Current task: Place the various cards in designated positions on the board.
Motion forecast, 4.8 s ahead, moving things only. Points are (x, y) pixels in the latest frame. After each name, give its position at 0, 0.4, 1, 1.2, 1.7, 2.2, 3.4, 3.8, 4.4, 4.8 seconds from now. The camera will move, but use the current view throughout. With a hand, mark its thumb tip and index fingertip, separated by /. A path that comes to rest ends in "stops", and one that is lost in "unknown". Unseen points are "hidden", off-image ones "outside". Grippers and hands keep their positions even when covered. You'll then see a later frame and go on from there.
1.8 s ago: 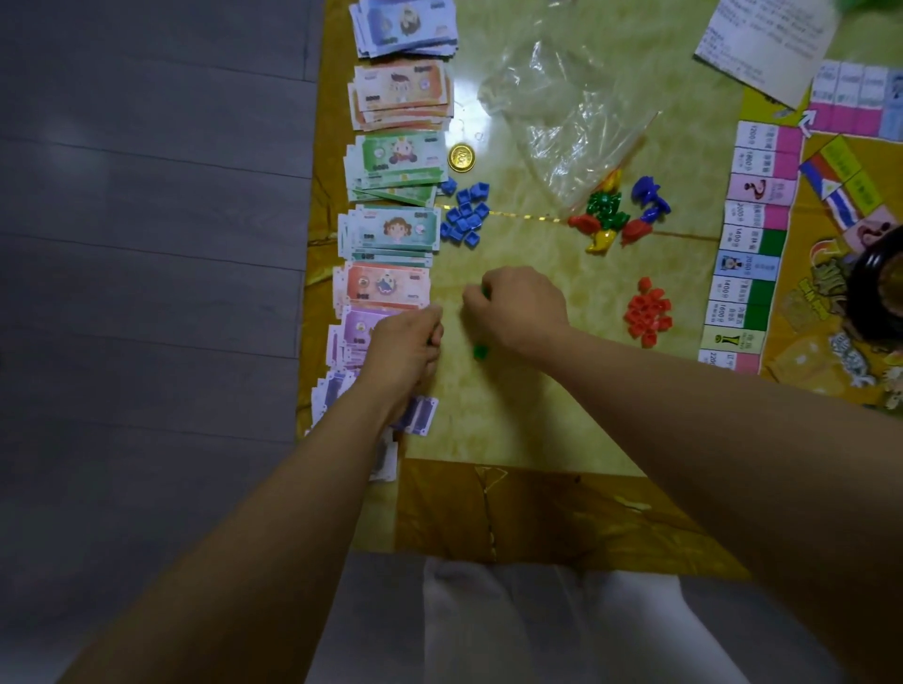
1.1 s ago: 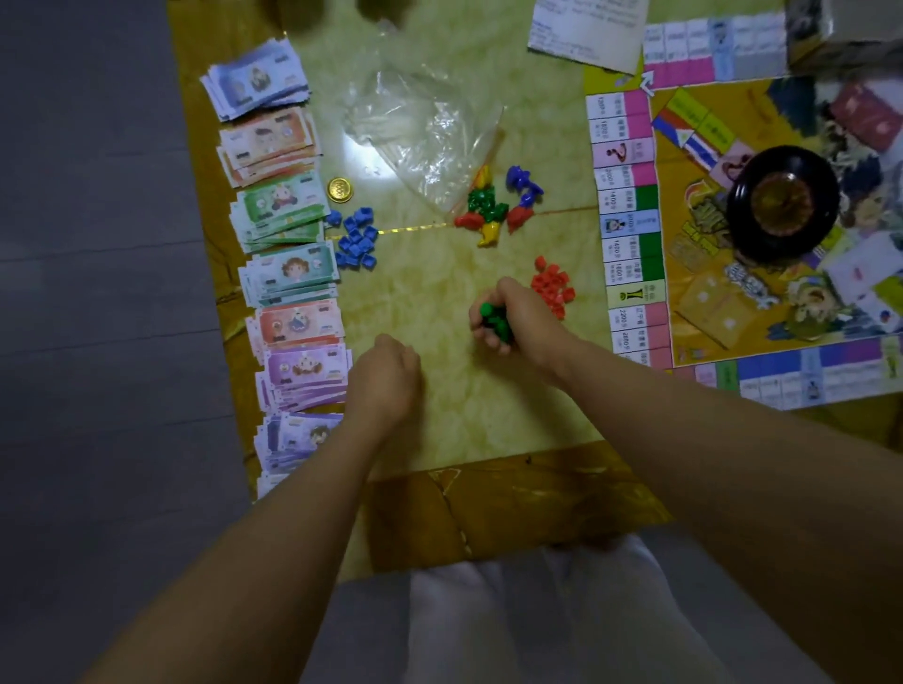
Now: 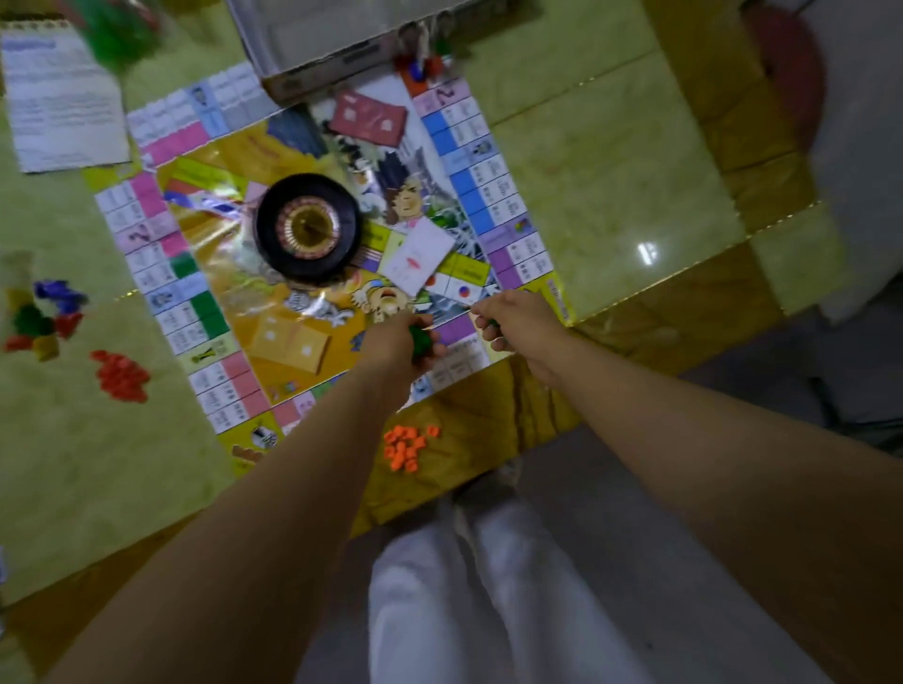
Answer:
small green game pieces: (422, 341) (512, 253) (642, 109) (625, 103) (624, 98) (625, 98) (552, 157) hidden hidden hidden
left hand: (415, 321)/(429, 326) (494, 251)/(502, 259) (567, 169)/(564, 165) (573, 162)/(563, 151) (573, 172)/(555, 146) (571, 179)/(550, 158) (324, 351)/(333, 344) (184, 503)/(171, 474) (23, 479)/(15, 464) outside
right hand: (477, 307)/(475, 315) (549, 251)/(542, 242) (600, 161)/(587, 157) (592, 157)/(575, 149) (606, 162)/(575, 129) (616, 151)/(585, 117) (376, 311)/(365, 320) (191, 483)/(169, 456) (73, 433)/(68, 427) outside

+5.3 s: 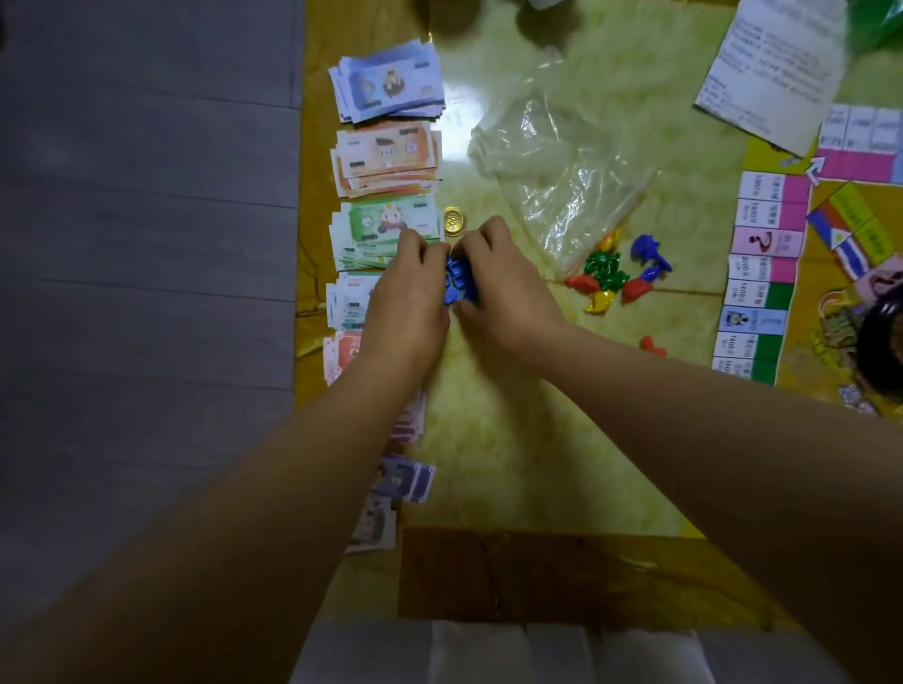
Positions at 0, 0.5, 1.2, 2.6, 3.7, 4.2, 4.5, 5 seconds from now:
small blue game pieces: (457, 281) (472, 290) (481, 285) (461, 282) (550, 296) (582, 314) (614, 337) outside
left hand: (432, 294)/(441, 249) (449, 299)/(453, 263) (437, 268)/(434, 255) (421, 277)/(442, 287) (471, 250)/(435, 270) (491, 270)/(515, 283) (599, 304)/(624, 305) (877, 319)/outside
right hand: (465, 293)/(464, 255) (503, 298)/(495, 280) (530, 294)/(526, 280) (497, 247)/(498, 294) (552, 271)/(537, 300) (573, 267)/(560, 299) (690, 300)/(676, 320) outside

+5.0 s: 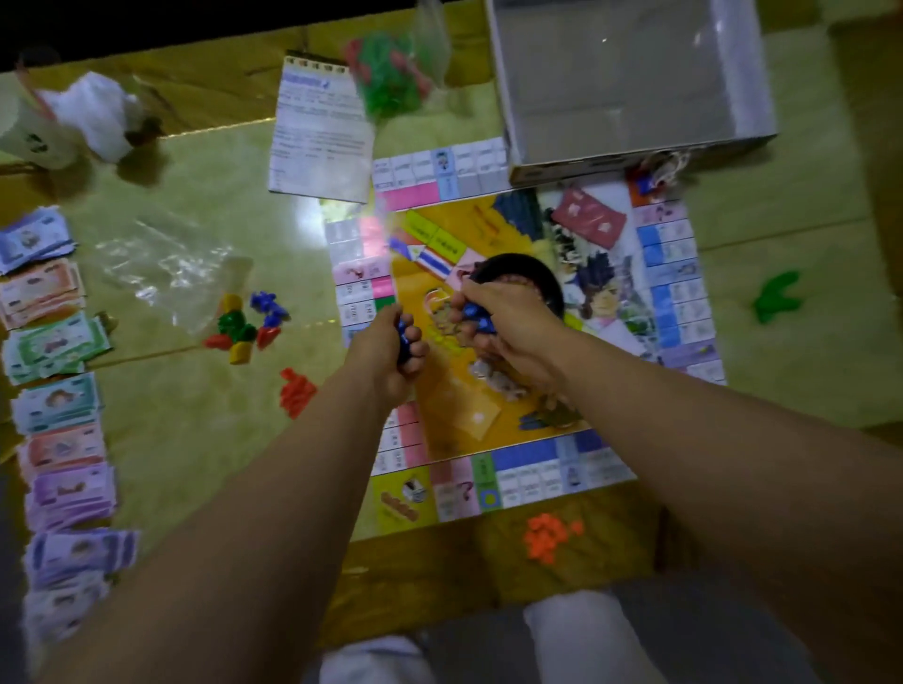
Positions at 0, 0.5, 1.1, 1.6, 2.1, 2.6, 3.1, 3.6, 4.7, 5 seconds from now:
small blue game pieces: (474, 319) hidden hidden hidden hidden hidden hidden hidden (636, 102) (556, 93)
open game box with plastic insert: (628, 78) (628, 78) (595, 82) (566, 95) (631, 78) (718, 79) (702, 75) (751, 134) (822, 155) (822, 155)
left hand: (405, 310)/(409, 320) (472, 257)/(489, 249) (527, 162)/(515, 204) (535, 156)/(515, 186) (586, 120)/(590, 134) (749, 112)/(758, 128) (770, 133)/(767, 147) (806, 182)/(780, 197) (577, 103)/(593, 102) (501, 115)/(513, 120)
right hand: (460, 285)/(453, 305) (580, 244)/(562, 238) (723, 147)/(691, 177) (720, 136)/(700, 161) (767, 150)/(744, 153) (838, 158)/(801, 180) (859, 181)/(853, 201) outside (627, 69)/(635, 68) (541, 100)/(529, 109)

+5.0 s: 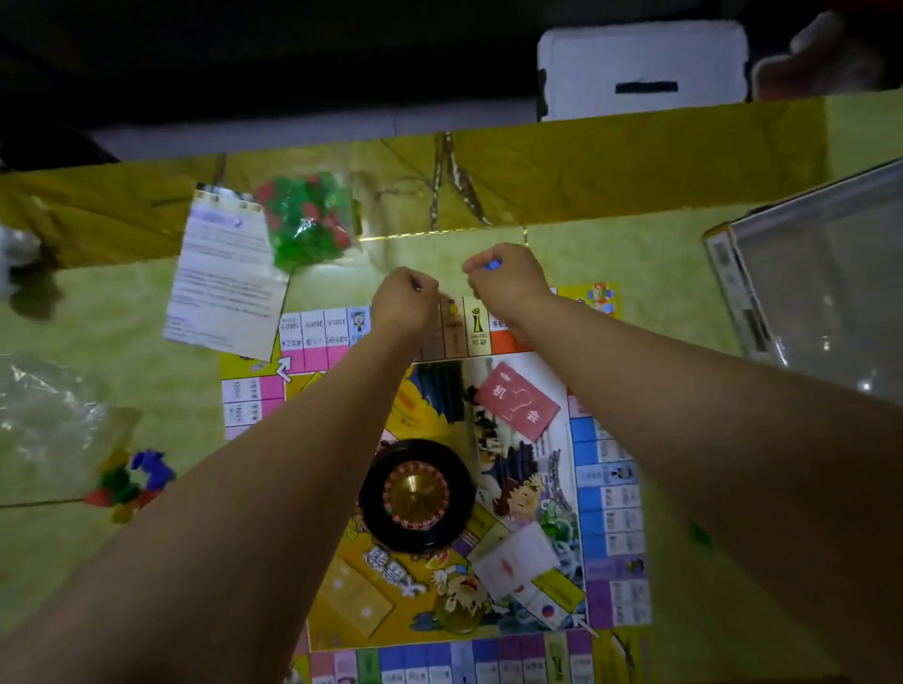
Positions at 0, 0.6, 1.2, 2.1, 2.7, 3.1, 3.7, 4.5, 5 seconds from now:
small blue game pieces: (492, 265) (438, 260) (434, 262) (424, 269) (424, 269) (424, 269) (424, 269) (424, 269) hidden
left hand: (426, 284)/(437, 296) (415, 271)/(413, 253) (416, 286)/(411, 253) (412, 288)/(394, 259) (408, 291)/(395, 268) (389, 324)/(389, 301) (260, 518)/(262, 501) (123, 635)/(110, 584) outside
right hand: (474, 273)/(461, 277) (445, 267)/(433, 250) (457, 279)/(436, 245) (455, 287)/(465, 259) (461, 272)/(460, 245) (457, 306)/(443, 293) (260, 525)/(272, 484) (116, 648)/(114, 601) (16, 678)/(28, 649)

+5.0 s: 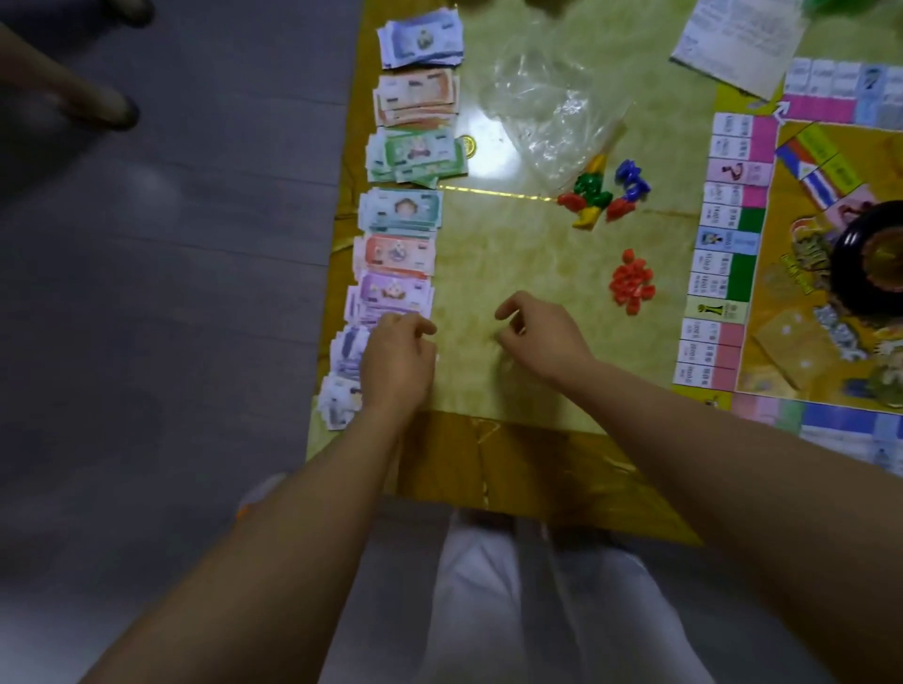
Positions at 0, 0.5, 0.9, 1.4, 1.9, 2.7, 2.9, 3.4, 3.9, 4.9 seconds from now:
stack of grey play money: (339, 402) (339, 402) (368, 403) (369, 412) (369, 412) (366, 428) (367, 432) (373, 441) (435, 404) (725, 463)
left hand: (419, 339)/(430, 328) (352, 416)/(331, 381) (363, 416)/(335, 380) (376, 430)/(342, 384) (376, 431)/(344, 387) (374, 449)/(345, 406) (376, 441)/(347, 412) (378, 450)/(362, 449) (445, 413)/(450, 401) (725, 451)/(751, 473)
right hand: (504, 330)/(499, 315) (400, 419)/(381, 407) (392, 424)/(381, 414) (397, 415)/(385, 413) (392, 422)/(387, 396) (387, 427)/(382, 400) (380, 428)/(375, 398) (380, 449)/(379, 419) (439, 399)/(431, 421) (744, 471)/(750, 478)

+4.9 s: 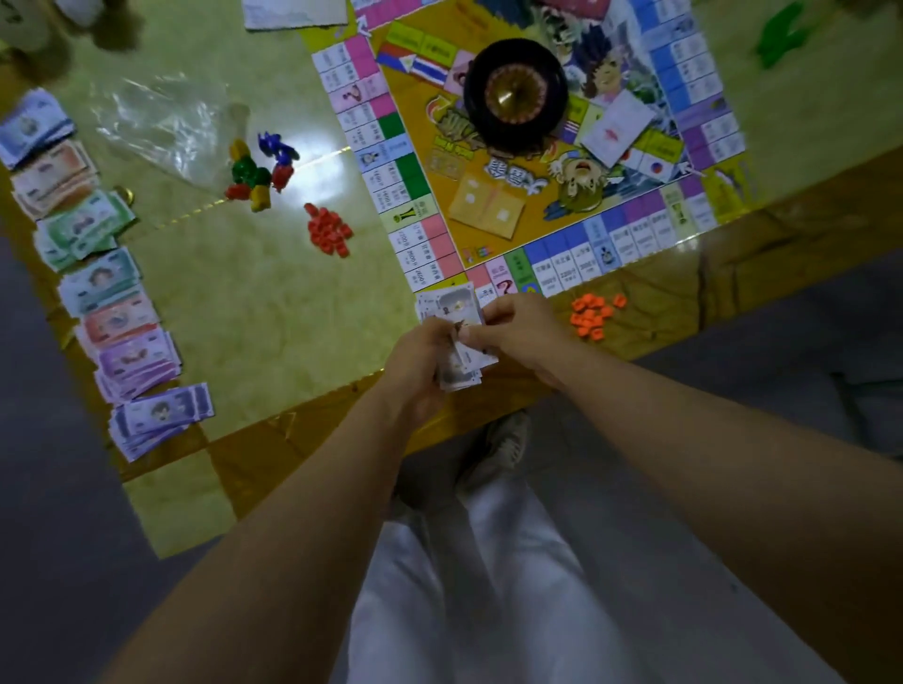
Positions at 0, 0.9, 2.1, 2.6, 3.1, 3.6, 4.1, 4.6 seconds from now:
stack of grey play money: (453, 336) (450, 347) (746, 102) (754, 75) outside outside outside outside
grey play banknote: hidden (520, 362) hidden hidden hidden (577, 142) hidden hidden
left hand: (446, 326)/(473, 332) (462, 335)/(463, 334) (749, 94)/(758, 93) (765, 62)/(768, 62) outside outside outside outside
right hand: (460, 334)/(482, 336) (497, 330)/(511, 328) (805, 92)/(803, 96) (777, 60)/(780, 64) outside outside outside outside

